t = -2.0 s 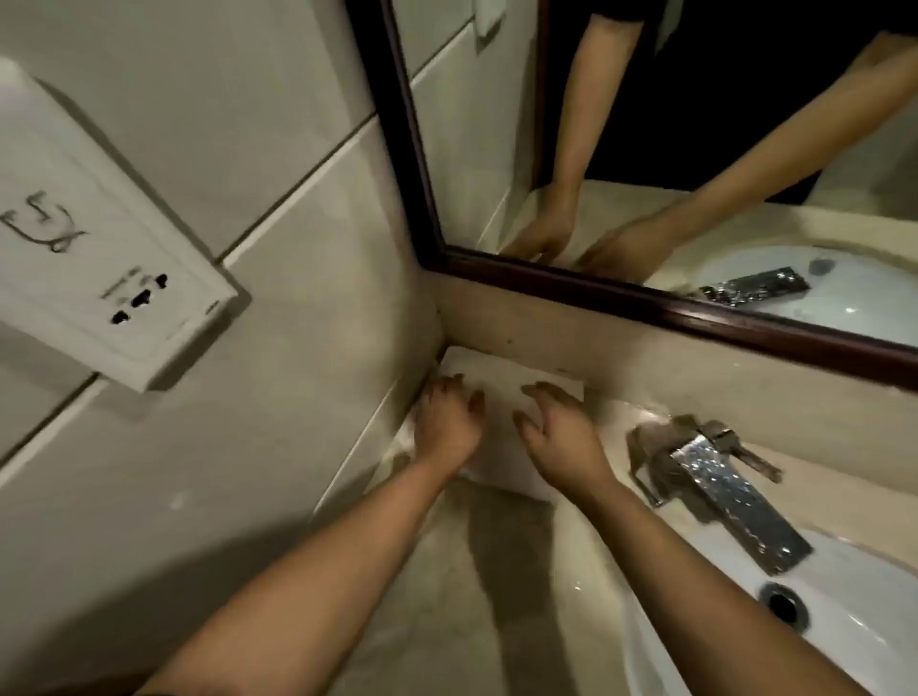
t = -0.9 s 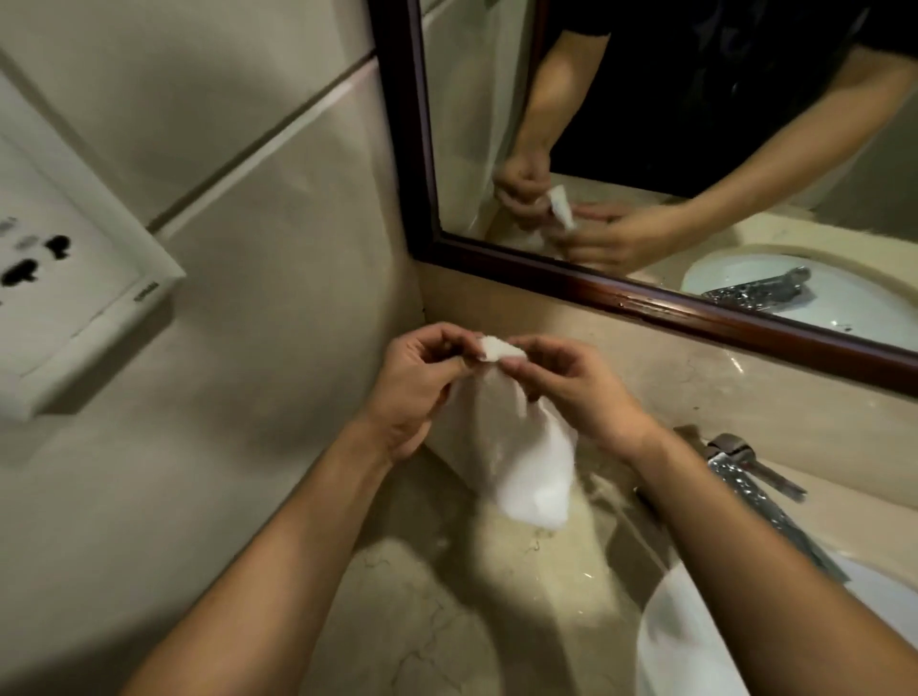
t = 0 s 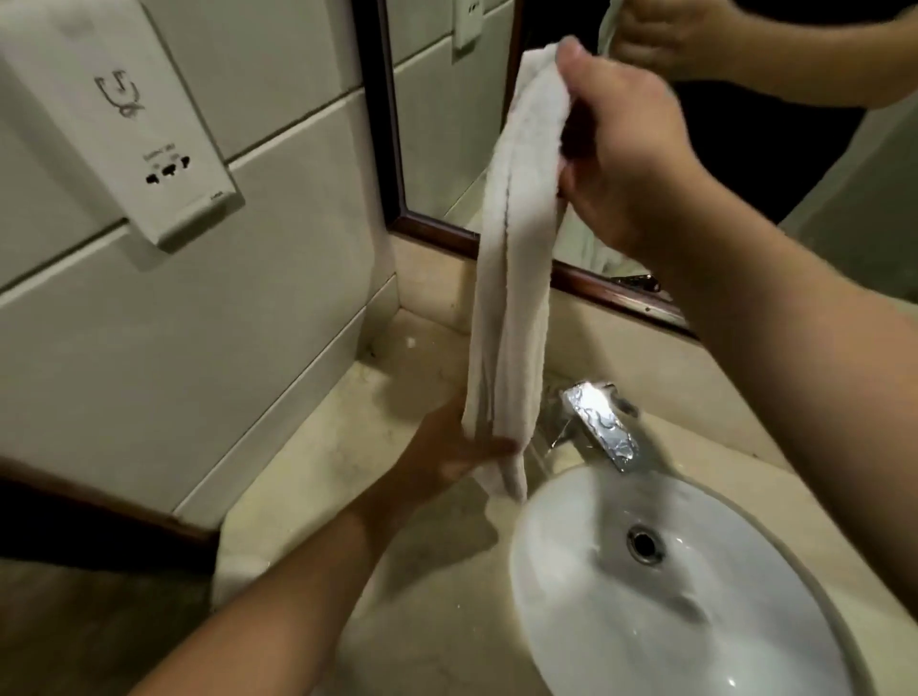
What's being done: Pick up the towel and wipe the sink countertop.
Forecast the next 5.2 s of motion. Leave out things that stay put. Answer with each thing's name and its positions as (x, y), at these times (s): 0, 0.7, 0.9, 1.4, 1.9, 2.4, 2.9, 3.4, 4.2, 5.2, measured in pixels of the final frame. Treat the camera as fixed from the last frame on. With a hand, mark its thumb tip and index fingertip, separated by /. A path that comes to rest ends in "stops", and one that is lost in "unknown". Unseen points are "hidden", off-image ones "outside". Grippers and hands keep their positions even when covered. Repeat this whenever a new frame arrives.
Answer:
white towel: (514, 273) (489, 282) (478, 255) (401, 281) (368, 381) (338, 412) (339, 438) (392, 489) (380, 483) (498, 615)
left hand: (516, 453)/(499, 403) (500, 369)/(476, 351) (512, 410)/(455, 333) (352, 381)/(321, 327) (347, 459)/(328, 400) (305, 487)/(310, 444) (324, 519)/(314, 482) (346, 576)/(356, 528) (336, 544)/(342, 504) outside/(496, 656)
right hand: (560, 61)/(531, 100) (507, 111)/(495, 139) (507, 68)/(482, 105) (538, 150)/(526, 155) (414, 335)/(428, 314) (360, 369)/(390, 347) (372, 395)/(403, 363) (422, 434)/(455, 401) (419, 425)/(446, 392) (473, 506)/(465, 482)

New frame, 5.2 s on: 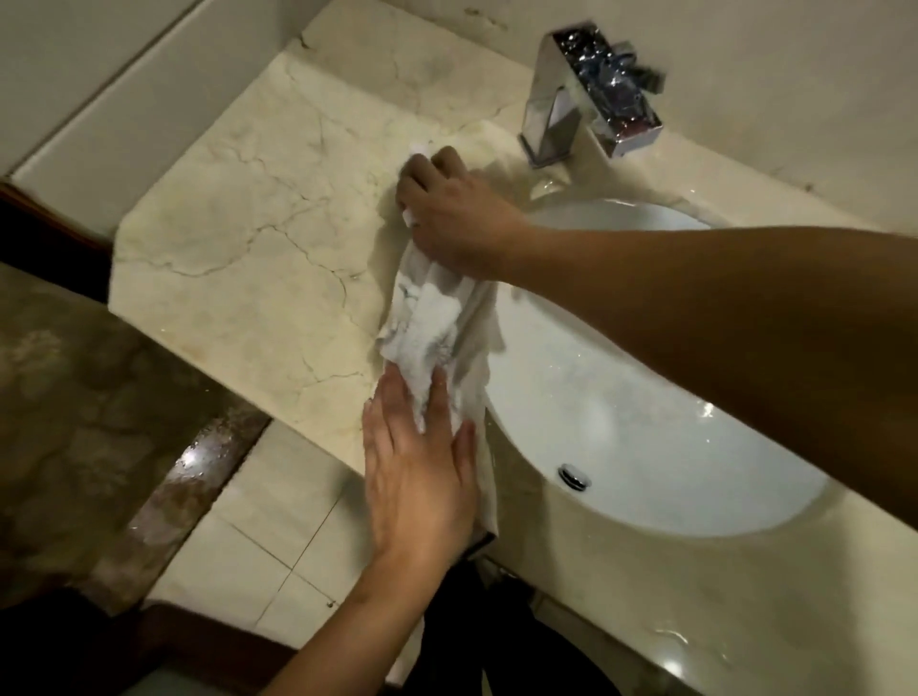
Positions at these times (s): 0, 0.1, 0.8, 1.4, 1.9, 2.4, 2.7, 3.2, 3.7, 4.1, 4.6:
white towel: (435, 330) (416, 341) (397, 342) (467, 437) (436, 463) (451, 500) (547, 583) outside outside outside outside
left hand: (461, 424)/(430, 372) (450, 437)/(421, 385) (424, 252)/(409, 203) (467, 352)/(462, 311) (442, 367)/(453, 325) (453, 406)/(461, 358) (523, 501)/(524, 443) (756, 670)/(724, 589) (800, 648)/(749, 533) (845, 666)/(785, 555) (893, 688)/(823, 572)
right hand: (417, 217)/(412, 194) (381, 217)/(371, 193) (352, 452)/(366, 378) (547, 512)/(503, 464) (459, 571)/(421, 506) (460, 605)/(454, 537) (582, 688)/(560, 623) outside outside outside outside

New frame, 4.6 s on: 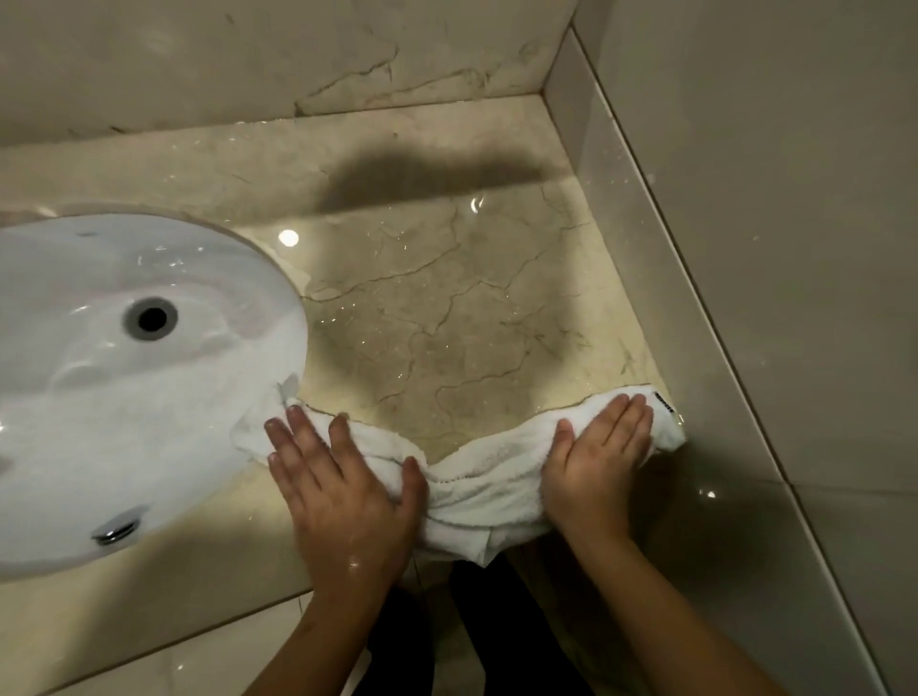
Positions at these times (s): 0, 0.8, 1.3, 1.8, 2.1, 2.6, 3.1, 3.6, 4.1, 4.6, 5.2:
white towel: (480, 485) (504, 352) (502, 352) (497, 296) (474, 263) (386, 252) (345, 278) (400, 261) (345, 279) (455, 309) (503, 273)
left hand: (399, 458)/(327, 422) (447, 360)/(370, 365) (405, 355)/(320, 363) (429, 313)/(351, 313) (434, 302)/(354, 303) (389, 308)/(316, 325) (371, 338)/(305, 364) (421, 324)/(366, 286) (382, 343)/(346, 326) (467, 382)/(437, 357) (480, 287)/(438, 251)
right hand: (568, 420)/(628, 398) (535, 236)/(557, 199) (540, 235)/(568, 212) (496, 171)/(509, 145) (432, 152)/(422, 114) (273, 182)/(252, 165) (179, 211)/(183, 206) (370, 149)/(381, 111) (214, 219)/(213, 210) (444, 189)/(458, 177) (506, 174)/(519, 149)

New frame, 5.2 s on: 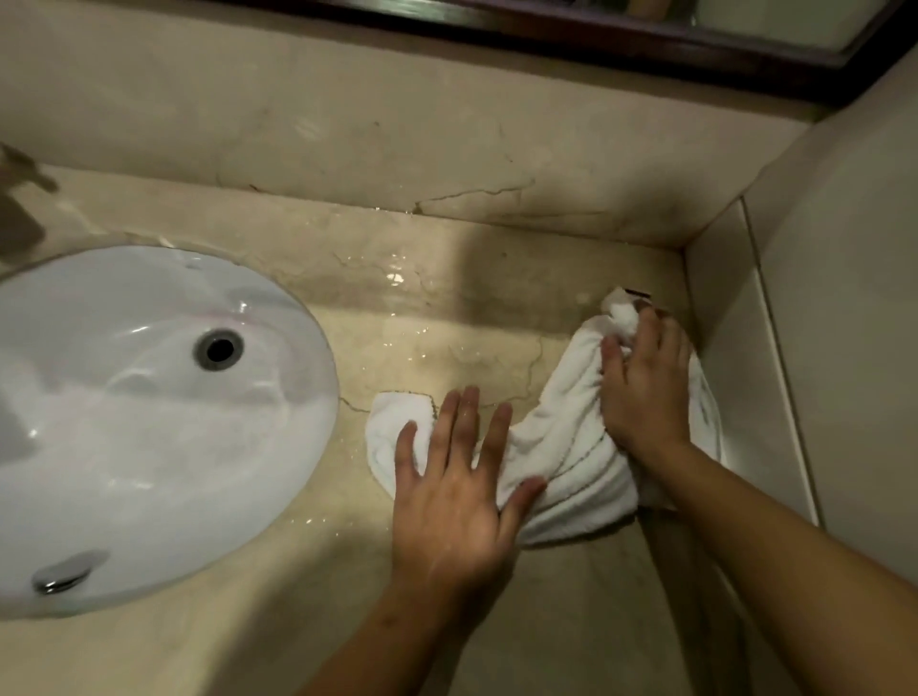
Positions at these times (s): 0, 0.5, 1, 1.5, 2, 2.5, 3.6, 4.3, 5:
white towel: (571, 452) (484, 352) (412, 332) (406, 269) (193, 174) (179, 174) (133, 214) (151, 184) (333, 196)
left hand: (534, 471)/(501, 404) (480, 404)/(440, 397) (361, 287)/(367, 243) (308, 250)/(344, 212) (76, 185)/(70, 146) (82, 183)/(78, 138) (78, 188)/(66, 198) (74, 157)/(62, 159) (267, 157)/(256, 156)
right hand: (612, 337)/(638, 310) (427, 259)/(421, 225) (432, 292)/(463, 257) (450, 332)/(427, 261) (261, 207)/(234, 183) (253, 195)/(214, 169) (157, 238)/(165, 233) (181, 225)/(162, 192) (370, 227)/(347, 202)

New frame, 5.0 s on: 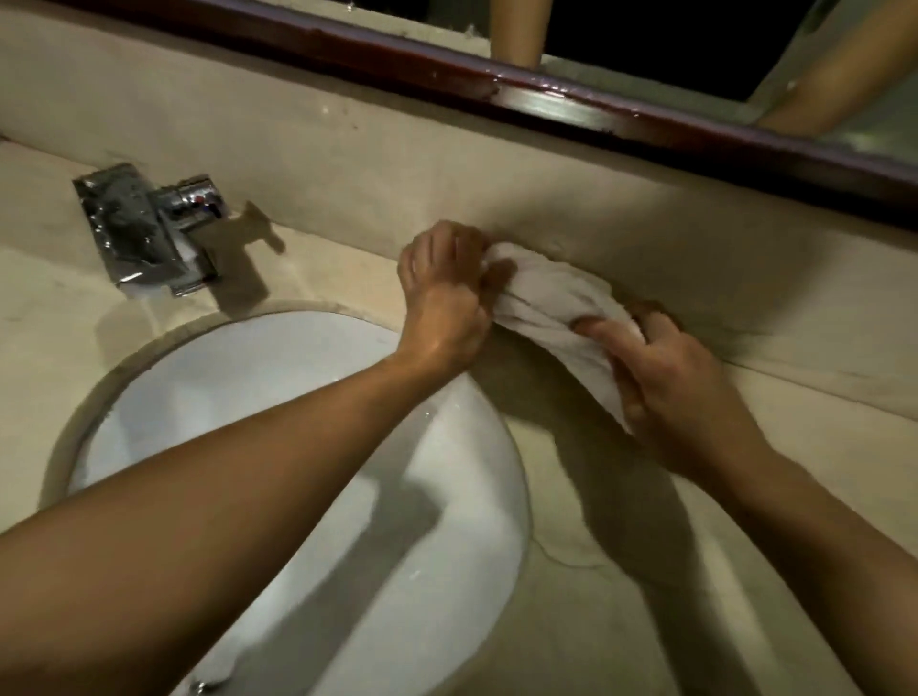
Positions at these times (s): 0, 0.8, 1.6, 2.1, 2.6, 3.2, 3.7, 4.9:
white towel: (562, 313) (666, 470) outside outside outside outside (582, 685) (668, 665)
left hand: (502, 262)/(483, 255) (663, 394)/(619, 359) outside/(865, 534) outside outside outside outside outside
right hand: (604, 356)/(577, 322) (670, 564)/(670, 510) outside outside outside (865, 578)/(857, 509) (553, 491)/(535, 434) (687, 487)/(721, 450)

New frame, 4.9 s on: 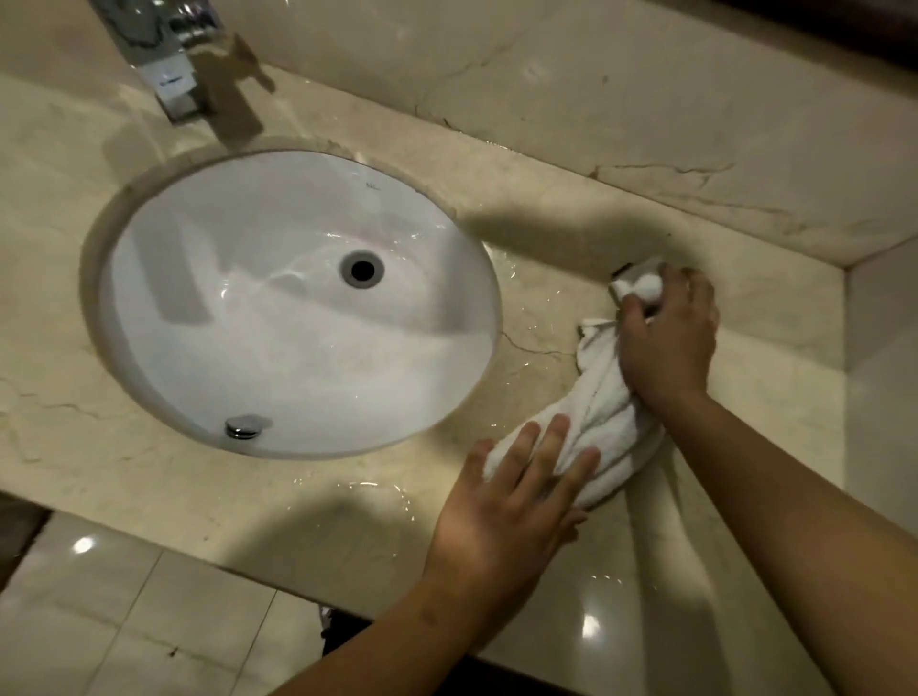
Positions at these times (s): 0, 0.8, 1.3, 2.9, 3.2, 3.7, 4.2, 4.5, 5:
white towel: (602, 416) (583, 464) (459, 538) outside outside outside outside outside outside
left hand: (574, 516)/(580, 446) (502, 538)/(539, 513) (372, 574)/(370, 518) outside outside outside outside outside outside
right hand: (632, 295)/(664, 270) (625, 376)/(617, 348) (522, 525)/(533, 460) outside outside outside outside outside (42, 44)/(92, 24)

